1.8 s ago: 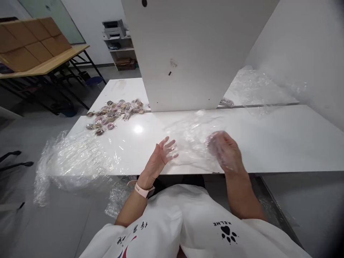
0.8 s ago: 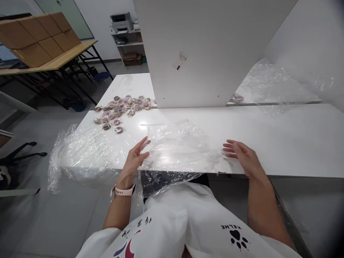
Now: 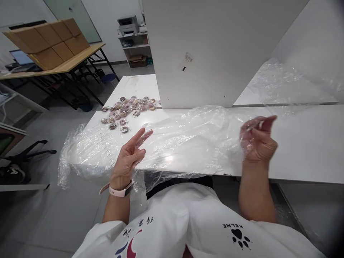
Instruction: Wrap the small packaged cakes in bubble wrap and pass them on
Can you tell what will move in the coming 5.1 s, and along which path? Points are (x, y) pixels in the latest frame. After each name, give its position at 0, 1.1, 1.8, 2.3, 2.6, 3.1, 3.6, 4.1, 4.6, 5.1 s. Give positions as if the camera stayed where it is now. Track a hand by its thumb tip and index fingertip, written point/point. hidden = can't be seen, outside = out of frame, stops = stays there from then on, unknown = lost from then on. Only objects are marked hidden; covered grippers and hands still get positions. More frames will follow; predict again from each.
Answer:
clear bubble wrap sheet: (193, 142) (196, 149) (181, 144) (181, 144) (181, 144) (181, 144) (181, 144) (188, 141) (189, 138) (187, 135)
golden-brown packaged cake: (125, 130) (125, 130) (125, 130) (125, 130) (125, 130) (125, 130) (125, 130) (125, 130) (181, 151) (182, 147)
pink packaged cake: (123, 123) (123, 123) hidden hidden hidden hidden (194, 152) (192, 152) (192, 152) (192, 147)
left hand: (147, 150)/(145, 129) (159, 152)/(163, 140) (135, 128)/(128, 120) (139, 122)/(137, 117) (138, 120)/(137, 120) (190, 145)/(191, 143) (178, 174)/(179, 155) (170, 160)/(168, 163) (173, 151)/(178, 150) (179, 149)/(183, 145)
right hand: (245, 131)/(260, 115) (234, 132)/(232, 127) (200, 132)/(199, 126) (193, 133)/(191, 127) (193, 130)/(192, 125) (193, 131)/(192, 124) (195, 168)/(191, 148) (205, 166)/(202, 169) (200, 147)/(199, 147) (195, 150)/(191, 144)

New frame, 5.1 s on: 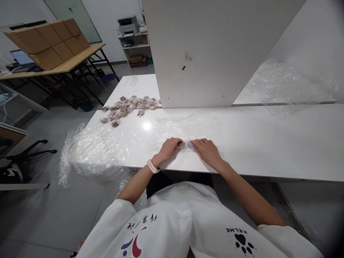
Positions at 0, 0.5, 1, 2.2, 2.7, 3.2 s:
clear bubble wrap sheet: (187, 133) (189, 140) (189, 137) (194, 137) (198, 139) (189, 138)
pink packaged cake: (191, 145) (192, 152) (191, 143) (189, 142) (192, 140) (184, 143)
left hand: (179, 147)/(183, 143) (180, 152)/(182, 145) (182, 139)/(180, 139) (176, 137)/(177, 133) (186, 144)/(187, 135) (186, 149)/(185, 136)
right hand: (195, 148)/(191, 142) (198, 149)/(196, 144) (194, 140)/(194, 143) (187, 149)/(183, 142) (211, 158)/(213, 150) (183, 151)/(181, 138)

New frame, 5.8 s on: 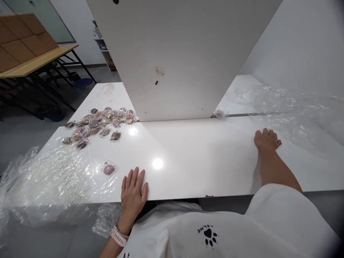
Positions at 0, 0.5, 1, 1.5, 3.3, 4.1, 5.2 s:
clear bubble wrap sheet: (288, 129) (288, 129) (285, 129) (252, 142) (184, 160) (178, 164) (178, 164)
brown packaged cake: (116, 135) (116, 135) (116, 135) (116, 135) (116, 135) (116, 135) (169, 180)
left hand: (145, 184)/(144, 170) (145, 184)/(144, 171) (146, 184)/(145, 171) (146, 183)/(144, 172) (163, 163)/(156, 149) (109, 144)/(115, 135) (164, 210)/(165, 181)
right hand: (260, 132)/(265, 129) (254, 132)/(256, 128) (240, 141)/(245, 133) (211, 164)/(208, 156) (225, 157)/(225, 142) (162, 183)/(157, 172) (173, 205)/(169, 179)

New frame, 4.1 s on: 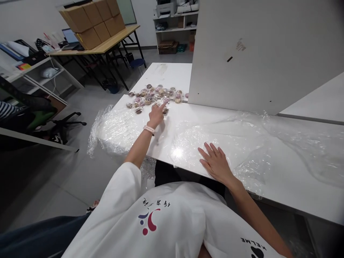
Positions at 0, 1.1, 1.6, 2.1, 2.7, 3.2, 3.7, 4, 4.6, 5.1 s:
clear bubble wrap sheet: (220, 147) (220, 147) (220, 149) (214, 146) (218, 149) (219, 149) (219, 149) (223, 151) (222, 153) (226, 156)
brown packaged cake: (165, 111) (209, 159) (212, 159) (211, 153) (209, 158) (210, 157) (212, 157) (209, 157) (213, 158) (216, 158)
left hand: (161, 113)/(166, 106) (200, 180)/(207, 157) (201, 151)/(198, 154) (197, 145)/(197, 145) (198, 155)/(193, 155) (196, 157)/(199, 152) (195, 148)/(193, 144) (185, 155)/(192, 152) (194, 150)/(193, 145) (211, 169)/(215, 155)
right hand: (201, 159)/(198, 149) (209, 180)/(212, 157) (223, 161)/(219, 163) (224, 150)/(215, 150) (220, 160)/(216, 163) (217, 167)/(214, 156) (224, 156)/(223, 153) (209, 167)/(206, 158) (209, 163)/(206, 156) (248, 176)/(255, 173)

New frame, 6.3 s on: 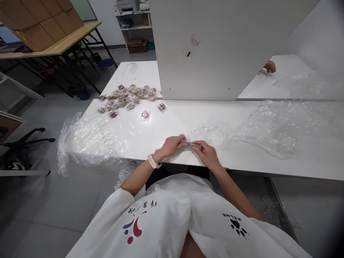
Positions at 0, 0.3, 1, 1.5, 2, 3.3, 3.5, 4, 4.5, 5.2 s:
clear bubble wrap sheet: (200, 138) (204, 139) (201, 139) (207, 130) (185, 135) (243, 90) (248, 86) (249, 89) stops
pink packaged cake: hidden hidden hidden (205, 119) (175, 124) hidden hidden hidden hidden hidden
brown packaged cake: (190, 143) (194, 145) (196, 141) (205, 133) (187, 139) hidden hidden hidden hidden hidden
clear bubble wrap sheet: hidden hidden hidden (273, 129) (273, 129) (273, 129) (273, 129) (260, 129) (211, 137) (213, 135)
left hand: (186, 144)/(186, 142) (189, 143)/(191, 138) (195, 137)/(191, 137) (184, 128)/(184, 129) (187, 134)/(187, 133) (173, 146)/(173, 136) (173, 146)/(173, 136) (175, 143)/(174, 136) (202, 151)/(205, 141) (153, 117)/(155, 112)
right hand: (194, 148)/(193, 144) (195, 140)/(197, 137) (202, 139)/(204, 135) (206, 132)/(202, 137) (194, 150)/(198, 136) unknown

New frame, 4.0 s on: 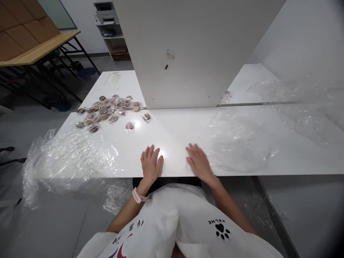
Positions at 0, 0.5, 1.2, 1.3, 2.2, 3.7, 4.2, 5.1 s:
clear bubble wrap sheet: (236, 140) (195, 149) (198, 144) (198, 144) (198, 144) (193, 150) (194, 144) (195, 151)
pink packaged cake: (130, 127) (130, 127) (133, 129) hidden hidden hidden hidden (183, 158)
brown packaged cake: (147, 118) (147, 118) (147, 118) (147, 118) hidden (186, 158) (186, 150) (188, 155)
left hand: (162, 155)/(160, 148) (187, 163)/(190, 152) (138, 129)/(139, 123) (138, 123)/(142, 117) (195, 164)/(205, 157) (173, 184)/(183, 186) (184, 155)/(185, 153) (177, 154)/(173, 155)
right hand: (188, 158)/(186, 149) (208, 145)/(206, 139) (207, 149)/(209, 141) (207, 148)/(209, 141) (206, 147)/(208, 138) (186, 157)/(185, 158) (191, 152)/(186, 149) (186, 155)/(186, 153)

